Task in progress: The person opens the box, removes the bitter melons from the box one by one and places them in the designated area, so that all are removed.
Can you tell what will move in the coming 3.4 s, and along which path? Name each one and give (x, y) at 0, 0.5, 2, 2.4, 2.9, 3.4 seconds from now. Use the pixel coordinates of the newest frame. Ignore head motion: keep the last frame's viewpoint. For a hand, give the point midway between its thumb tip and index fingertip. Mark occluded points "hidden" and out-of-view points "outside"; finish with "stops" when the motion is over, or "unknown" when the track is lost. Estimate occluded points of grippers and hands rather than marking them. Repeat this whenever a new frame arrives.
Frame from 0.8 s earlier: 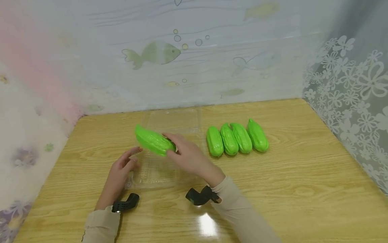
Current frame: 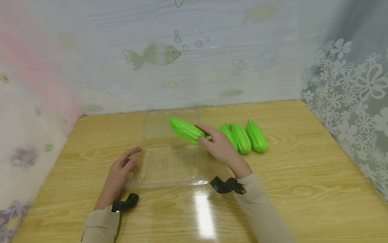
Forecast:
green bitter melon: (188, 131) (207, 126) (254, 118) (261, 118) (261, 124) (257, 127)
left hand: (137, 152) (138, 152) (137, 153) (137, 154) (136, 144) (137, 129)
right hand: (194, 130) (215, 123) (262, 118) (268, 118) (268, 122) (263, 127)

